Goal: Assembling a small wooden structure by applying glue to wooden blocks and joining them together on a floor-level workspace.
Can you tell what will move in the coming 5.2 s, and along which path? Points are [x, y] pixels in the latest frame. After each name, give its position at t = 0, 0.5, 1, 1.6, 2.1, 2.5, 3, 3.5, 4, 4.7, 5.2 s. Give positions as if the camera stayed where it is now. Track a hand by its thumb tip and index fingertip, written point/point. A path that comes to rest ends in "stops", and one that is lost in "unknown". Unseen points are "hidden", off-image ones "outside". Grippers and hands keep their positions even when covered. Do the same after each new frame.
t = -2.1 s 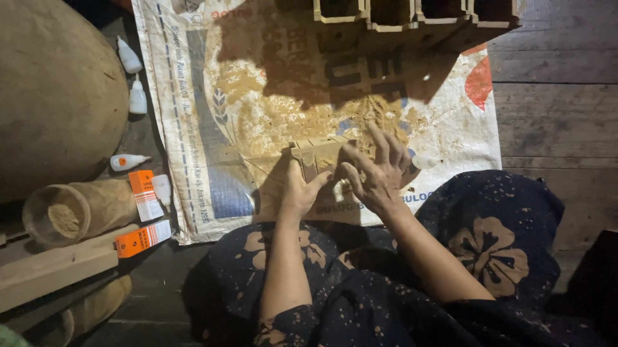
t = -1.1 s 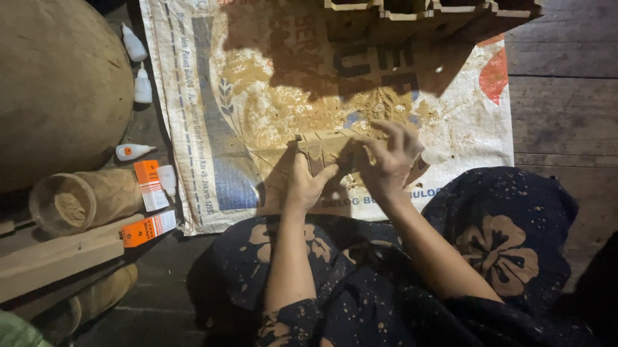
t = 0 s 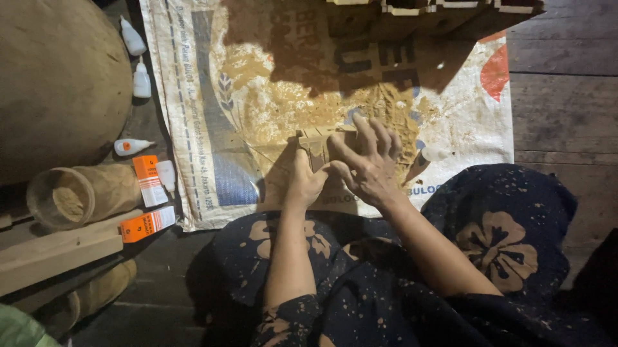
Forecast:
small grooved wooden box: [328, 148] [328, 149] [330, 146] [331, 148] [331, 150] [331, 149] [332, 150] [334, 150] [332, 149] [331, 150] [338, 159]
right hand: [329, 161]/[332, 139] [343, 159]/[342, 143] [363, 145]/[355, 136] [366, 134]/[368, 137] [348, 140]/[346, 132] [374, 121]/[372, 124] [380, 134]/[384, 136] [382, 147]/[381, 145] [362, 133]/[364, 135] [341, 133]/[336, 123] [427, 170]/[458, 165]

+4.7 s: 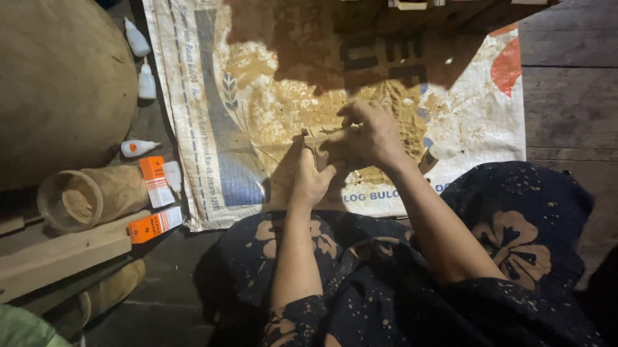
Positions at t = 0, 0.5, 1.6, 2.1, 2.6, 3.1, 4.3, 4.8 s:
small grooved wooden box: [336, 147] [343, 155] [366, 181] stops
small white glue bottle: [443, 151] [443, 151] [371, 187] [360, 192] [360, 191] [359, 192] [360, 194] [366, 192]
left hand: [336, 168]/[327, 155] [347, 164]/[327, 161] [321, 174]/[357, 172] [320, 183]/[353, 166] [325, 187]/[355, 165] [325, 190]/[356, 166] [326, 192]/[351, 168] [325, 187]/[351, 167]
right hand: [346, 129]/[341, 118] [435, 166]/[468, 161] [372, 192]/[374, 184] [368, 196]/[365, 191] [369, 195]/[367, 190] [363, 197]/[363, 192] [367, 198]/[366, 195] [373, 197]/[372, 192]

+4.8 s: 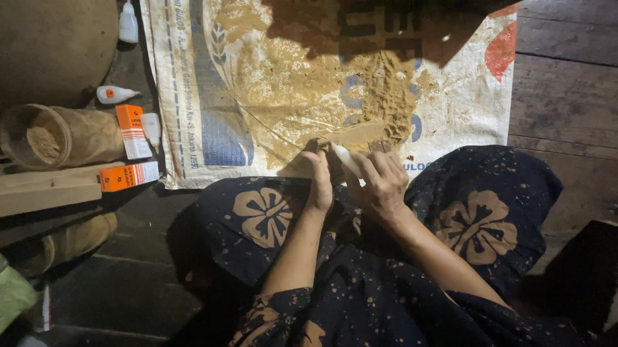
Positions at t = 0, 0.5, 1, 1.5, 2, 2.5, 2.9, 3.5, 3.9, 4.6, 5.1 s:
small grooved wooden box: [352, 149] [350, 149] [350, 149] [348, 148] [346, 149] [341, 148] [341, 148] [342, 148] [346, 147] [288, 94] [301, 128]
small white glue bottle: [348, 160] [355, 157] [362, 153] [368, 150] [373, 149] [378, 148] [382, 147] [387, 145] [427, 116] [447, 121] [445, 121]
left hand: [307, 150]/[335, 136] [320, 150]/[339, 157] [307, 144]/[348, 134] [304, 139]/[330, 125] [301, 147]/[324, 127] [298, 154]/[315, 142] [300, 155]/[321, 141] [299, 154]/[314, 145] [337, 168]/[323, 151] [301, 131]/[284, 115] [295, 144]/[283, 128]
right hand: [353, 165]/[353, 159] [359, 161]/[360, 157] [360, 158]/[367, 153] [364, 153]/[372, 148] [369, 150]/[377, 147] [371, 149]/[382, 146] [377, 145]/[386, 147] [382, 146]/[391, 145] [421, 119]/[436, 109] [438, 122]/[453, 118] [437, 133]/[467, 114]

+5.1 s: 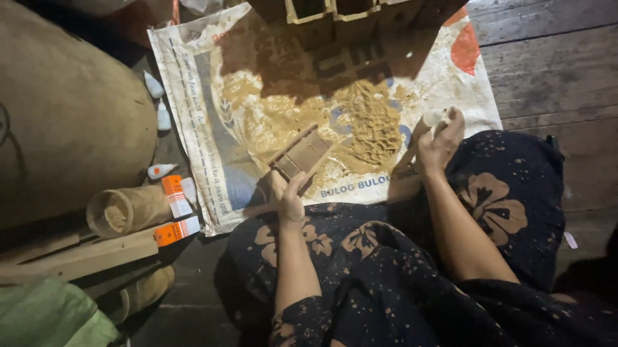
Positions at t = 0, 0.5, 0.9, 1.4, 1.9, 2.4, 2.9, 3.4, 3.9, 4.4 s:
small grooved wooden box: [302, 159] [277, 128] [290, 128] [324, 137] [318, 137] [307, 139] [292, 140] [310, 139] [315, 141] [320, 149]
left hand: [299, 174]/[287, 162] [266, 145]/[254, 142] [272, 149]/[264, 140] [278, 155]/[297, 143] [259, 150]/[278, 164] [302, 141]/[292, 163] [283, 142]/[280, 157] [310, 149]/[294, 165] [310, 148]/[297, 159] [316, 161]/[310, 154]
right hand: [432, 134]/[452, 109] [336, 171]/[342, 144] [331, 161]/[324, 137] [340, 149]/[351, 141] [345, 147]/[351, 131] [347, 141]/[346, 120] [368, 129]/[360, 119] [368, 124]/[371, 126] [375, 126]/[374, 122] [347, 136]/[349, 129]

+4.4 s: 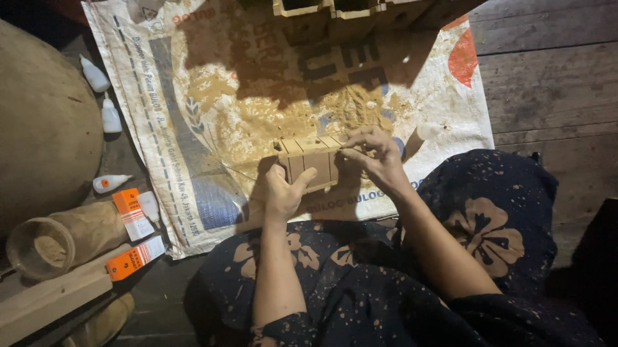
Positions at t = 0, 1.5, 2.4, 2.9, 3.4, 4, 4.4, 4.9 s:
small grooved wooden box: [308, 163] [312, 160] [312, 163] [299, 160] [309, 164] [276, 159] [287, 161] [295, 160]
left hand: [303, 177]/[296, 168] [307, 174]/[298, 182] [305, 177]/[297, 180] [291, 171]/[282, 176] [299, 178]/[292, 179] [275, 164]/[262, 178] [281, 175]/[273, 177] [289, 174]/[279, 180]
right hand: [342, 155]/[344, 146] [343, 148]/[350, 132] [346, 154]/[349, 147] [376, 141]/[377, 137] [360, 150]/[358, 143] [348, 175]/[350, 139] [369, 125]/[366, 118] [368, 117]/[366, 111]

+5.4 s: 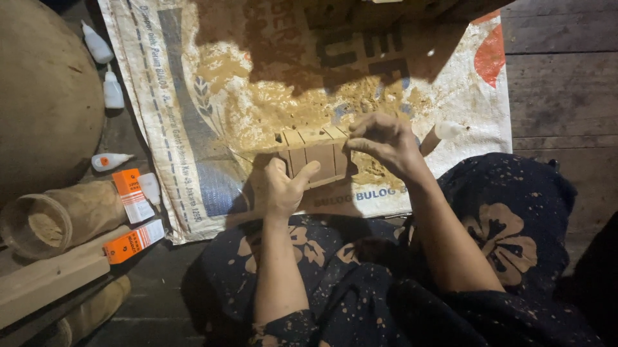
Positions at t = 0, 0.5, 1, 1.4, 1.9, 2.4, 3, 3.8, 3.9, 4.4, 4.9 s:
small grooved wooden box: [315, 157] [313, 155] [313, 154] [314, 155] [313, 154] [314, 156] [313, 152] [310, 148] [308, 146] [312, 143] [320, 145]
left hand: [307, 169]/[296, 174] [304, 166]/[294, 175] [302, 169]/[296, 172] [306, 172]/[301, 172] [303, 170]/[297, 170] [309, 171]/[302, 171] [307, 169]/[297, 168] [315, 163]/[305, 163] [306, 166]/[300, 166] [306, 166]/[297, 156] [296, 150]/[300, 151]
right hand: [340, 151]/[346, 137] [344, 137]/[348, 125] [382, 116]/[384, 114] [348, 137]/[351, 124] [387, 112]/[388, 108] [337, 142]/[343, 139] [393, 105]/[387, 94] [311, 163]/[314, 130] [310, 166]/[310, 141] [388, 114]/[396, 105] [383, 116]/[382, 124]

